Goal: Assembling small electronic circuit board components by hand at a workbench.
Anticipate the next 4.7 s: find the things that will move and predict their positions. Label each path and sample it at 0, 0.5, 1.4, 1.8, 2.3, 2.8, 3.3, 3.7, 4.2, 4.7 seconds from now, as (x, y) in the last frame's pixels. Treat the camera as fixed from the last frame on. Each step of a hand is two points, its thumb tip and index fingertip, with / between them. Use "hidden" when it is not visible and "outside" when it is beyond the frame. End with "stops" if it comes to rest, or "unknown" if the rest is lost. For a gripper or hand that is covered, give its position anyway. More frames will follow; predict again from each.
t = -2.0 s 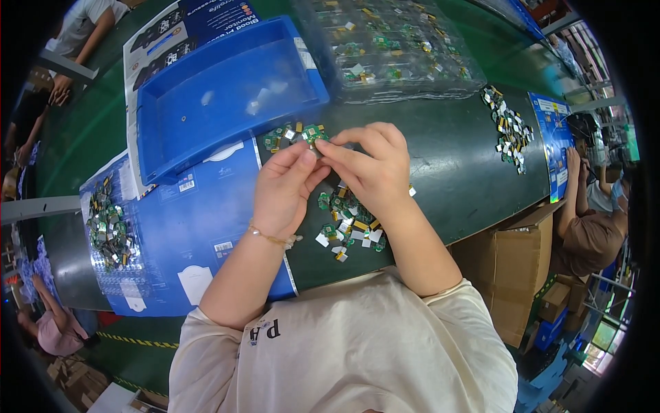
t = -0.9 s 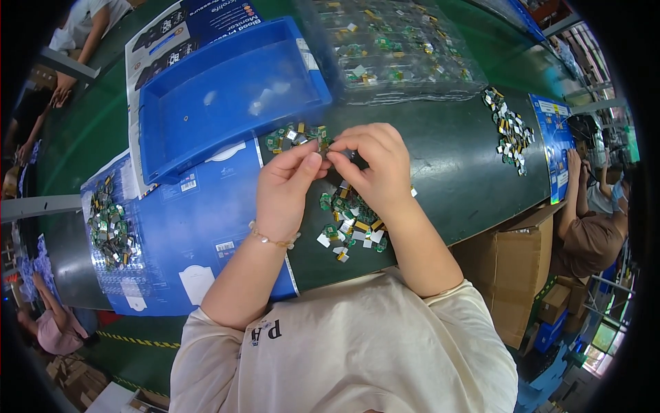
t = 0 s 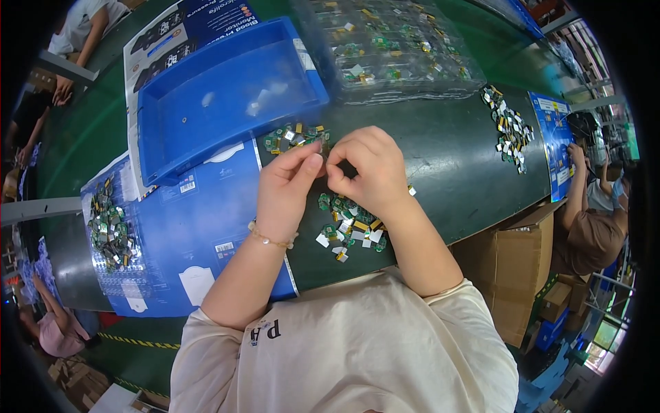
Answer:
small green circuit board with flex cable and gray square: (324, 149) (321, 143) (291, 140) (281, 142) hidden hidden hidden hidden hidden hidden
small green circuit board with flex cable and gray square: hidden hidden hidden (356, 184) (354, 181) (369, 131) (339, 154) (308, 143) (314, 152) (315, 151)
left hand: (317, 160)/(321, 146) (306, 153)/(315, 141) (294, 144)/(296, 145) (268, 136)/(280, 137) (303, 155)/(316, 160) (297, 167)/(298, 172) (321, 158)/(337, 156) (307, 152)/(316, 149) (313, 160)/(320, 153) (316, 163)/(313, 156)
right hand: (338, 164)/(343, 160) (330, 162)/(339, 151) (353, 177)/(355, 161) (347, 202)/(342, 185) (353, 190)/(356, 176) (380, 138)/(392, 129) (341, 161)/(352, 154) (330, 172)/(338, 167) (338, 154)/(341, 140) (336, 163)/(339, 157)

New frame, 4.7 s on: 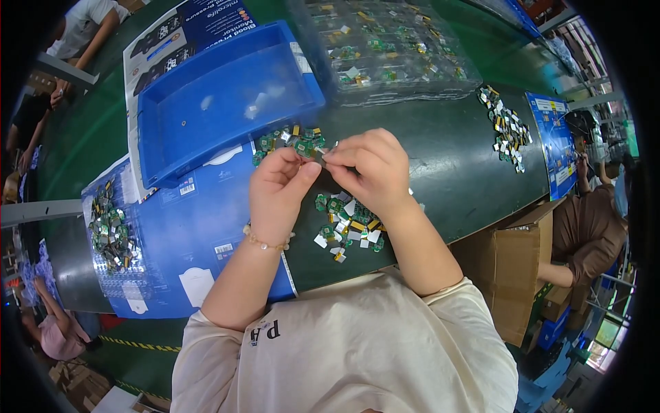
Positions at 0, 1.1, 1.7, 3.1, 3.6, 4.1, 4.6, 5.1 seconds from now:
small green circuit board with flex cable and gray square: (312, 153) (321, 155) (306, 148) (330, 156) (338, 168) (337, 171) (332, 159) (331, 161)
left hand: (313, 165)/(310, 158) (315, 164)/(312, 149) (304, 156)/(302, 137) (316, 162)/(309, 133) (316, 166)/(327, 162) (320, 169)/(328, 161) (311, 160)/(326, 158) (307, 159)/(325, 155)
right hand: (333, 165)/(335, 159) (331, 169)/(330, 146) (335, 151)/(334, 124) (338, 161)/(340, 154) (341, 180)/(345, 172) (336, 177)/(344, 170) (332, 167)/(338, 164) (329, 166)/(340, 162)

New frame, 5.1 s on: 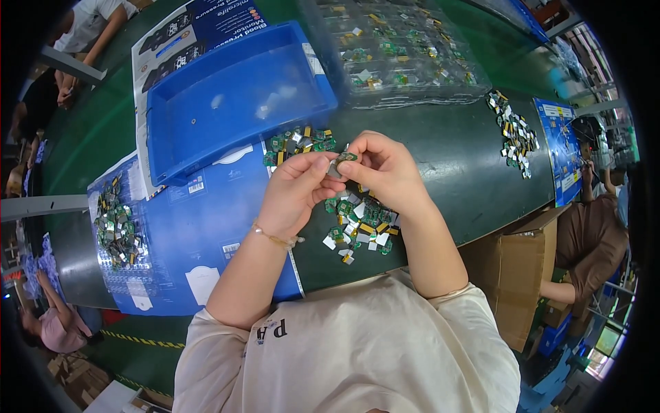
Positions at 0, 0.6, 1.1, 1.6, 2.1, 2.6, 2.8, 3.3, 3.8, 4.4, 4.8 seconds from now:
small green circuit board with flex cable and gray square: (341, 163) (339, 163) (345, 157) (335, 153) (331, 150) (329, 146) (310, 139) (309, 142) hidden hidden hidden
small green circuit board with flex cable and gray square: hidden hidden hidden hidden hidden hidden hidden hidden (367, 207) (359, 195) (350, 191)
left hand: (318, 160)/(336, 158) (320, 158)/(335, 156) (331, 170)/(335, 157) (319, 160)/(328, 150) (319, 162)/(325, 151) (318, 159)/(322, 145) (302, 149)/(307, 137) (298, 145)/(301, 139) (289, 147)/(291, 132) (352, 185)/(356, 196) (336, 174)/(343, 184)
right hand: (340, 168)/(351, 164) (338, 167)/(351, 164) (340, 161)/(352, 142) (342, 160)/(352, 138) (344, 157)/(352, 151) (346, 158)/(351, 153) (359, 150)/(363, 146) (355, 158)/(363, 148) (371, 215)/(371, 201) (363, 201)/(366, 188) (358, 207)/(358, 180)

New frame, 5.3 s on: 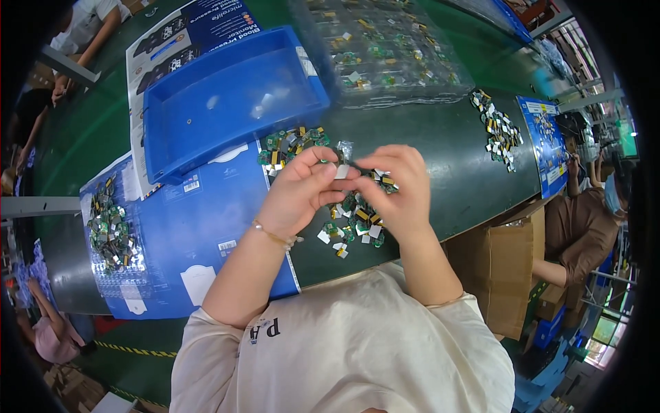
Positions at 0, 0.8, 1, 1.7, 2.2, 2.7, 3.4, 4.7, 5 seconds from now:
small green circuit board with flex cable and gray square: (344, 170) (294, 139) (280, 130) (329, 172) (339, 169) (335, 164) (332, 163) (336, 154) (330, 150)
left hand: (330, 167)/(338, 161) (282, 141)/(286, 137) (264, 133)/(272, 130) (313, 159)/(322, 161) (322, 165)/(327, 161) (313, 160)/(327, 159) (310, 157)/(325, 156) (321, 165)/(327, 158) (316, 161)/(321, 148)
right hand: (363, 176)/(367, 155) (306, 141)/(312, 132) (307, 94)/(302, 83) (341, 168)/(341, 165) (341, 178)/(349, 169) (336, 171)/(345, 168) (335, 169)/(347, 164) (338, 167)/(346, 143) (340, 160)/(347, 153)

